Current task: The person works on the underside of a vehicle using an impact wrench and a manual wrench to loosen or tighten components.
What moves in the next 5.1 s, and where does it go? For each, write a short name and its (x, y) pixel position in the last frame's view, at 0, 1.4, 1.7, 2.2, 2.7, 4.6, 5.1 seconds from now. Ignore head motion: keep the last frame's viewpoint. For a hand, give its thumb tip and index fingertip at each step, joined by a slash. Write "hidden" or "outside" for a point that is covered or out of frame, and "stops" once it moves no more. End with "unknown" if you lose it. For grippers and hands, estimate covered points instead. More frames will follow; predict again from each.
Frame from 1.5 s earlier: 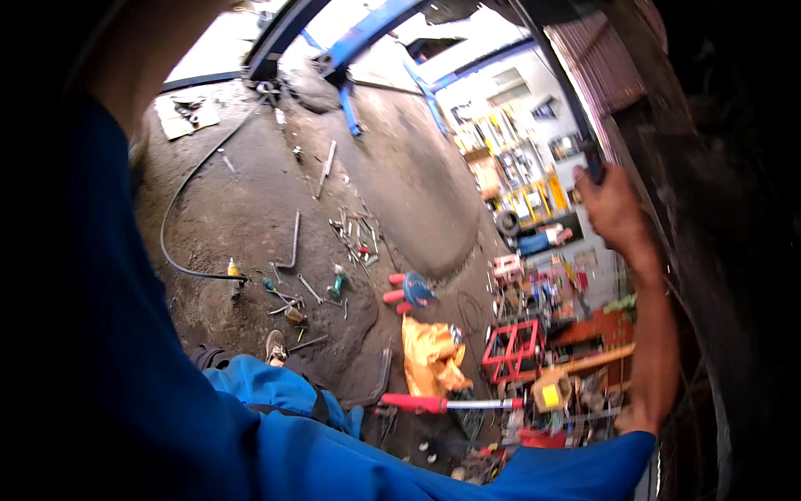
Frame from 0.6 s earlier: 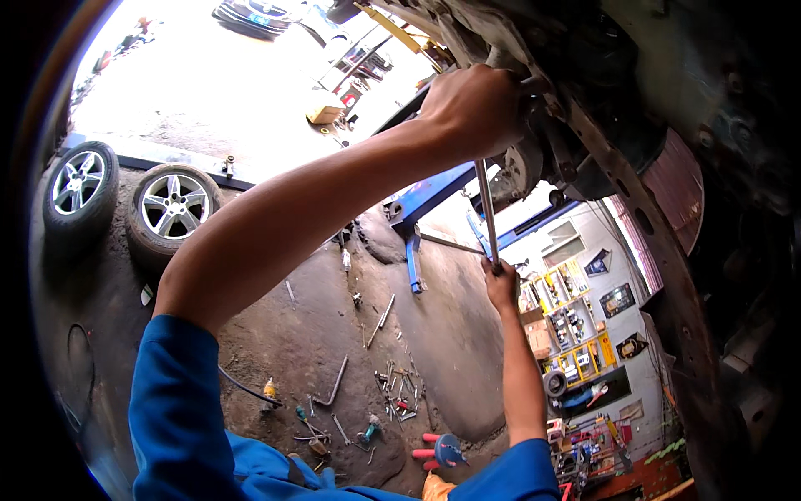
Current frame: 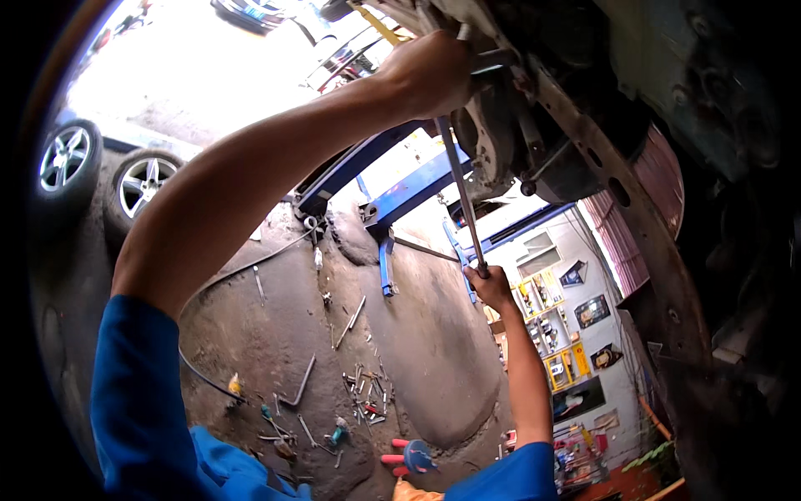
long steel wrench bar: (459, 182) (435, 178) (443, 172) (471, 193) (524, 224) (468, 203) (533, 250)
deep metal socket: (494, 60) (482, 59) (491, 68) (492, 67) hidden (487, 65) (496, 91)
left hand: (472, 68)/(462, 57) (482, 73)/(457, 76) (461, 91)/(451, 85) (454, 85)/(454, 73) (440, 68)/(479, 51) (450, 86)/(454, 79) (488, 102)/(476, 116)
right hand: (465, 266)/(472, 281) (434, 257)/(444, 269) (437, 231)/(443, 243) (477, 292)/(482, 310) (572, 376)/(582, 383) (481, 287)/(489, 305) (584, 404)/(599, 415)

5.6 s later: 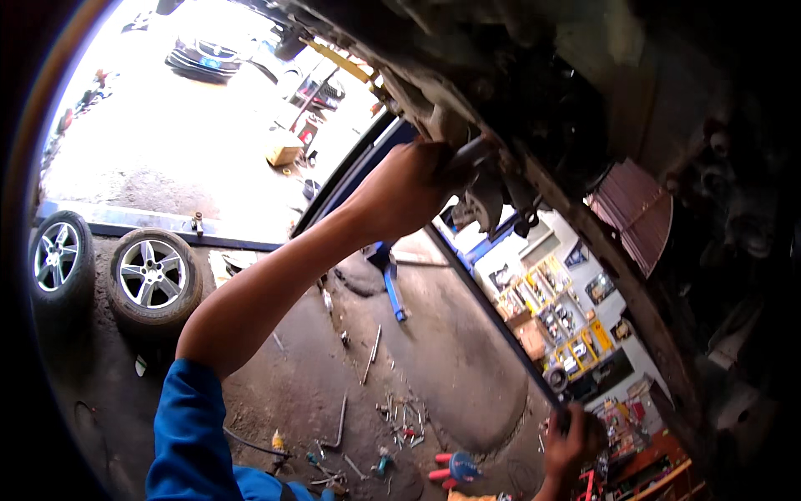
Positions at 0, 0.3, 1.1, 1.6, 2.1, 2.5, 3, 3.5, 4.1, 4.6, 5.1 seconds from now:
long steel wrench bar: (491, 311) (481, 303) hidden hidden hidden (410, 196) (410, 194) (410, 192) (484, 245) (543, 298) (558, 312)
deep metal socket: (471, 154) (475, 160) (477, 151) hidden hidden hidden hidden (485, 135) (480, 149) (476, 160) (472, 163)
left hand: (470, 170)/(448, 180) (474, 184)/(452, 184) (446, 187)/(437, 175) (435, 187)/(435, 169) (441, 177)/(435, 155) (452, 173)/(454, 144) (450, 195)/(451, 162) (451, 170)/(445, 146) (428, 170)/(423, 163) (473, 190)/(469, 198) (479, 192)/(484, 198)
right hand: (561, 409)/(573, 413) (533, 379)/(543, 382) (407, 245)/(411, 246) (365, 210)/(363, 200) (371, 195)/(370, 185) (380, 208)/(395, 226) (385, 208)/(388, 217) (389, 208)/(400, 219) (507, 293)/(515, 299) (608, 388)/(623, 384) (654, 427)/(666, 418)

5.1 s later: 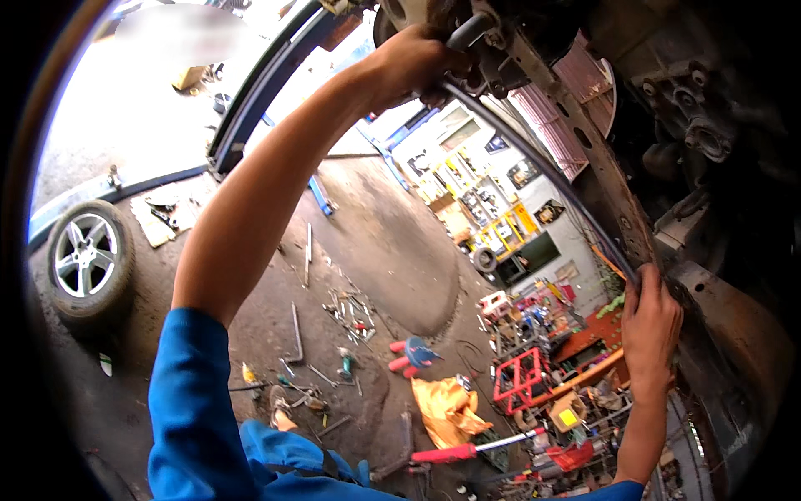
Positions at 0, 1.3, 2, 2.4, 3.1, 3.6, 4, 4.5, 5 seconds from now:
long steel wrench bar: (551, 173) hidden (393, 105) (451, 120) (428, 140) (397, 126) (451, 125) (467, 151) (403, 137)
deep metal socket: (468, 33) (485, 30) (480, 25) (478, 34) (472, 33) (469, 23) (473, 29) (467, 34) (474, 25)
left hand: (474, 58)/(475, 66) (441, 58)/(437, 45) (450, 57)/(454, 32) (469, 63)/(442, 63) (480, 56)/(440, 60) (431, 54)/(429, 35) (455, 62)/(443, 44) (476, 56)/(450, 57) (447, 58)/(437, 44)
right hand: (633, 285)/(642, 278) (333, 127)/(331, 122) (363, 108)/(367, 119) (475, 180)/(481, 189) (444, 179)/(446, 181) (378, 128)/(377, 129) (468, 174)/(475, 189) (509, 216)/(519, 224) (380, 144)/(384, 146)

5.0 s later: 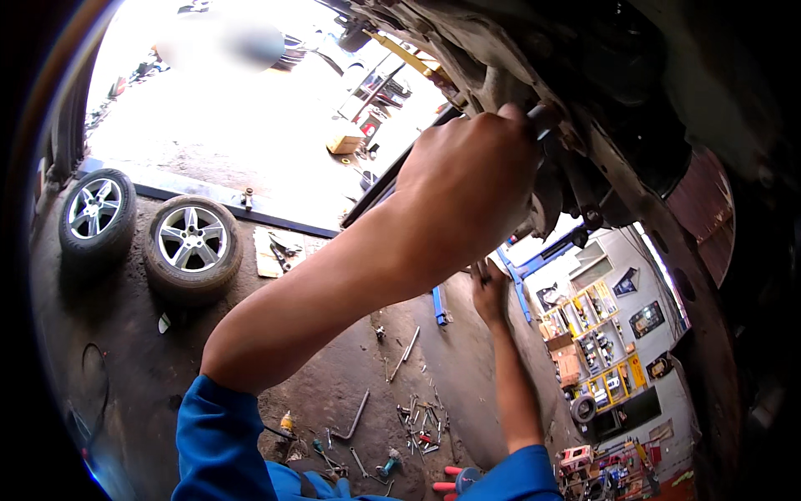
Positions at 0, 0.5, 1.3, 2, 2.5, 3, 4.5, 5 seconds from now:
long steel wrench bar: (483, 266) (485, 226) (533, 291) (491, 240) (569, 276) (513, 262) (420, 361) outside
deep metal socket: (541, 123) (534, 126) (527, 133) (536, 127) (519, 117) (540, 127) (400, 274) (217, 431)
left hand: (509, 168)/(500, 150) (520, 151)/(527, 129) (533, 159)/(505, 174) (491, 162)/(512, 134) (523, 170)/(516, 165) (550, 164)/(519, 152) (403, 303)/(385, 320) (226, 437)/(226, 445)
right hand: (474, 269)/(478, 272) (493, 267)/(498, 281) (575, 382)/(585, 389) (496, 262)/(498, 267) (604, 405)/(612, 413) (523, 335)/(530, 342) (414, 405)/(423, 394) (286, 493)/(283, 489)

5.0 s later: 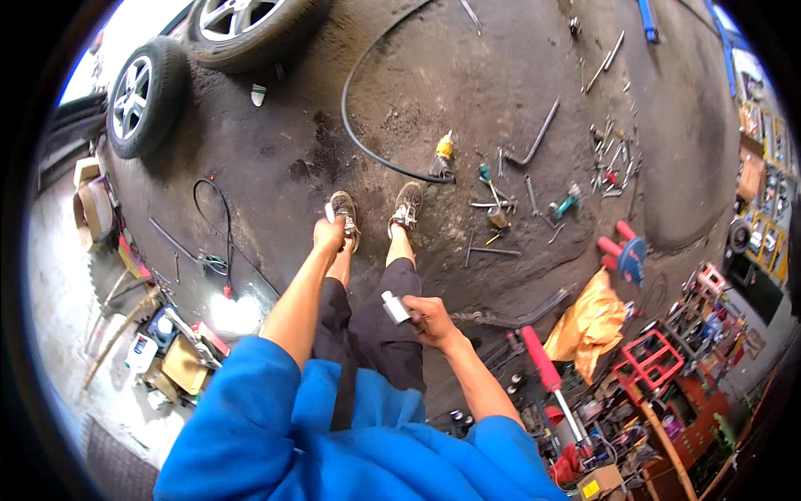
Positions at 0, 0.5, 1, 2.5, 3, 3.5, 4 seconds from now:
long steel wrench bar: (407, 313) (481, 224) (503, 162) stops
deep metal socket: (329, 213) (423, 190) (445, 192) hidden hidden hidden hidden
yellow and black pneumatic impact wrench: (443, 154) (443, 154) (443, 154) (411, 423) (272, 199) (218, 181) hidden
left hand: (343, 216)/(344, 227) (422, 201)/(410, 192) (440, 208)/(421, 193) unknown
right hand: (411, 312)/(407, 307) (509, 205)/(496, 205) (456, 210)/(444, 211) outside (159, 441)/(190, 437) unknown

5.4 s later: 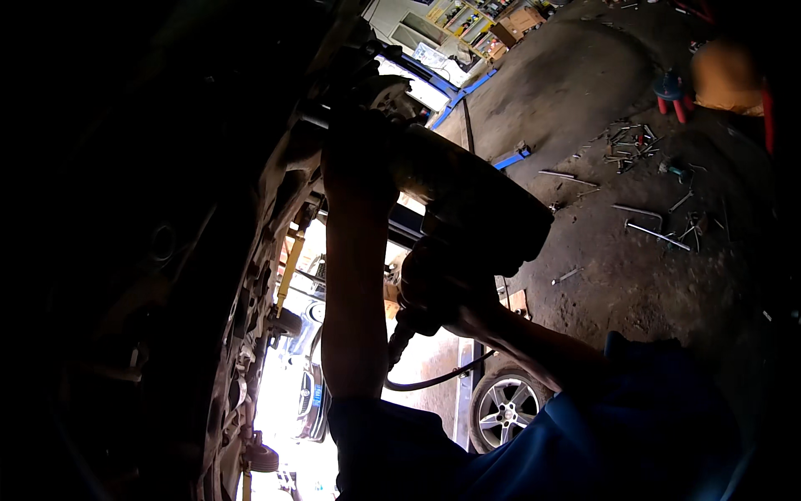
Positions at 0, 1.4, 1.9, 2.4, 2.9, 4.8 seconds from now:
deep metal socket: (314, 116) hidden (386, 105) (613, 52) (712, 248) hidden
yellow and black pneumatic impact wrench: (469, 200) (491, 185) (545, 173) (689, 182) (706, 293) hidden
left hand: (376, 115)/(373, 109) (296, 108)/(327, 77) (311, 100)/(348, 56) (523, 157)/(531, 137) (651, 277)/(650, 289) (511, 209)/(506, 220)
right hand: (429, 256)/(419, 270) (453, 241)/(449, 246) (518, 231)/(510, 239) (659, 230)/(641, 221) (704, 302)/(699, 296) (510, 204)/(508, 208)

